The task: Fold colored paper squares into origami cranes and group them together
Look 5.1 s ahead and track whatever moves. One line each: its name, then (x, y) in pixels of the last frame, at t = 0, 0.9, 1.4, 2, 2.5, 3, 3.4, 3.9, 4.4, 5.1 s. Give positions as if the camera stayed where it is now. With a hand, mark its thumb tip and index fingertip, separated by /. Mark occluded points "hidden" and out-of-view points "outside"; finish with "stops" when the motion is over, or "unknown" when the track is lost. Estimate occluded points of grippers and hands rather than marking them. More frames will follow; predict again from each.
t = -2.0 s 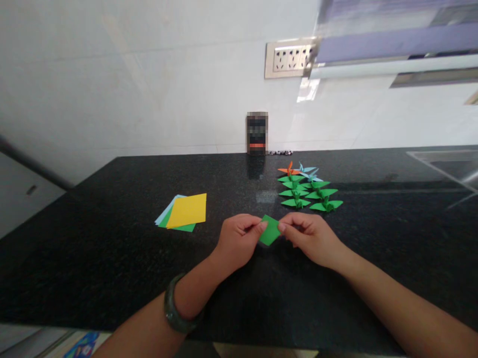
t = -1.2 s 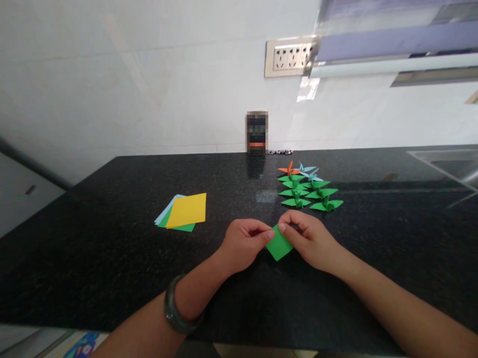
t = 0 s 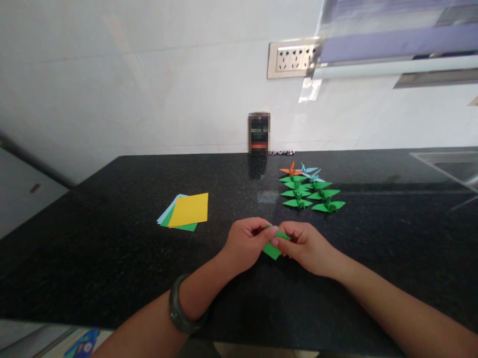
folded green origami paper: (274, 245) (282, 237) (282, 237) (282, 236) (277, 239) (277, 234) (270, 243) (267, 245) (267, 242) (268, 240)
left hand: (279, 231)/(277, 238) (275, 225)/(276, 226) (274, 232)/(278, 227) (275, 236)/(279, 222) (272, 228)/(273, 227) (277, 231)/(275, 235) (274, 231)/(276, 233) (270, 231)/(273, 230) (274, 226)/(270, 232) (277, 233)/(270, 233)
right hand: (270, 239)/(282, 249) (280, 227)/(289, 242) (281, 225)/(290, 240) (282, 226)/(289, 240) (274, 257)/(270, 223) (282, 223)/(278, 216) (290, 229)/(273, 228) (291, 234)/(273, 238) (281, 227)/(275, 220) (273, 238)/(281, 240)

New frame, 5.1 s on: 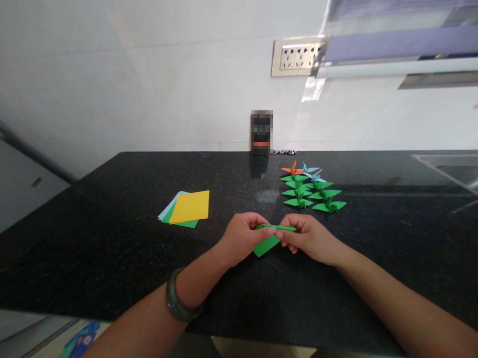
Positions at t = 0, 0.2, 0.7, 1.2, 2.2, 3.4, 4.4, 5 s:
folded green origami paper: (269, 238) (268, 239) (271, 241) (262, 229) (276, 229) (266, 237) (269, 240) (267, 241)
left hand: (278, 231)/(271, 231) (275, 225)/(270, 233) (274, 231)/(273, 238) (264, 214)/(261, 222) (279, 228)/(279, 227) (275, 223)/(273, 229) (278, 227)/(277, 233) (277, 225)/(273, 233)
right hand: (274, 235)/(282, 238) (275, 236)/(283, 239) (277, 235)/(280, 239) (294, 212)/(294, 219) (282, 221)/(279, 216) (286, 239)/(268, 235) (275, 233)/(282, 235) (275, 234)/(282, 235)

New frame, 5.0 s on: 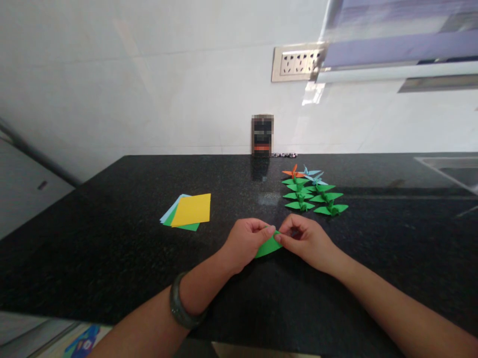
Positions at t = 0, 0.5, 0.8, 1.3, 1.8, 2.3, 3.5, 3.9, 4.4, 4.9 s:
folded green origami paper: (269, 245) (268, 238) (266, 229) (271, 234) (272, 232) (274, 233) (273, 235) (274, 235) (268, 232) (268, 231)
left hand: (279, 228)/(275, 237) (271, 224)/(270, 230) (265, 213)/(266, 220) (276, 226)/(274, 224) (277, 233)/(279, 227) (278, 235)/(279, 229) (276, 234)/(277, 229) (278, 234)/(278, 232) (273, 227)/(272, 225) (273, 227)/(273, 224)
right hand: (276, 237)/(284, 239) (279, 236)/(285, 241) (285, 226)/(288, 231) (276, 236)/(289, 240) (279, 228)/(285, 235) (278, 234)/(289, 237) (280, 235)/(278, 239) (280, 234)/(281, 240) (281, 235)/(270, 228) (279, 236)/(268, 228)

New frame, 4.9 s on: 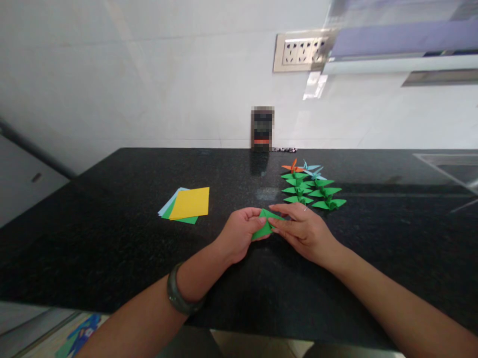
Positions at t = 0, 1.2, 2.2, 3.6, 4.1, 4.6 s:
folded green origami paper: (266, 224) (264, 228) (274, 230) (277, 217) stops
right hand: (277, 228)/(267, 221) (272, 238)/(263, 231) (277, 221)/(278, 233) (286, 218)/(283, 214) (288, 218)/(285, 216) (288, 214)/(284, 217)

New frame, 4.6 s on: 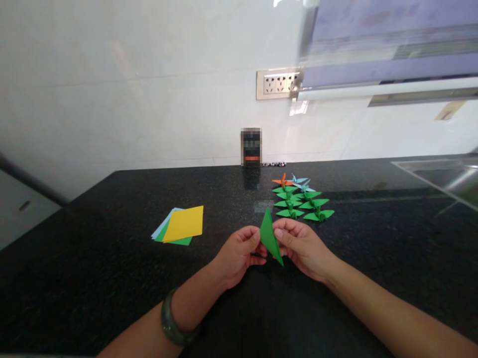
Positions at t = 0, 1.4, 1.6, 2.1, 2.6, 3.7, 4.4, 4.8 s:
folded green origami paper: (269, 235) (266, 244) (265, 242) (269, 251) (269, 247) (274, 248) (268, 240) (264, 237)
left hand: (263, 232)/(264, 241) (270, 239)/(272, 238) (267, 237)/(269, 235) (275, 250)/(276, 248) (272, 247)/(275, 248) (267, 236)/(272, 255) (266, 236)/(264, 247) (271, 242)/(268, 248)
right hand: (275, 231)/(273, 234) (264, 242)/(268, 248) (265, 239)/(268, 244) (267, 236)/(269, 240) (268, 239)/(270, 237) (273, 246)/(268, 245) (268, 238)/(270, 239) (268, 236)/(267, 236)

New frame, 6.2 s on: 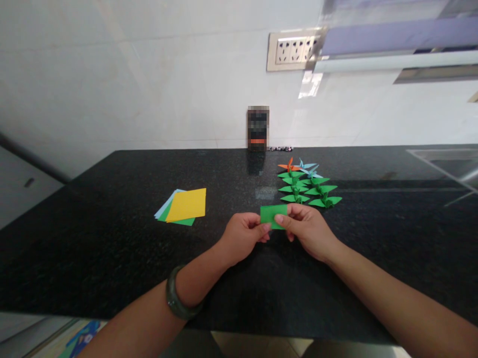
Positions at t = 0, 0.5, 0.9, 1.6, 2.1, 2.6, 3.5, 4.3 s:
folded green origami paper: (273, 217) (270, 212) (276, 227) (269, 220) (269, 224) stops
left hand: (274, 226)/(269, 234) (275, 224)/(270, 232) (277, 230)/(270, 231) (268, 218)/(264, 216) (269, 220)/(267, 218) (265, 216)/(266, 215) (268, 216)/(265, 221) (269, 217)/(265, 220)
right hand: (274, 220)/(277, 222) (272, 220)/(285, 231) (277, 217)/(283, 222) (274, 218)/(281, 213) (274, 221)/(274, 218) (278, 220)/(269, 214) (275, 234)/(261, 234) (266, 226)/(272, 227)

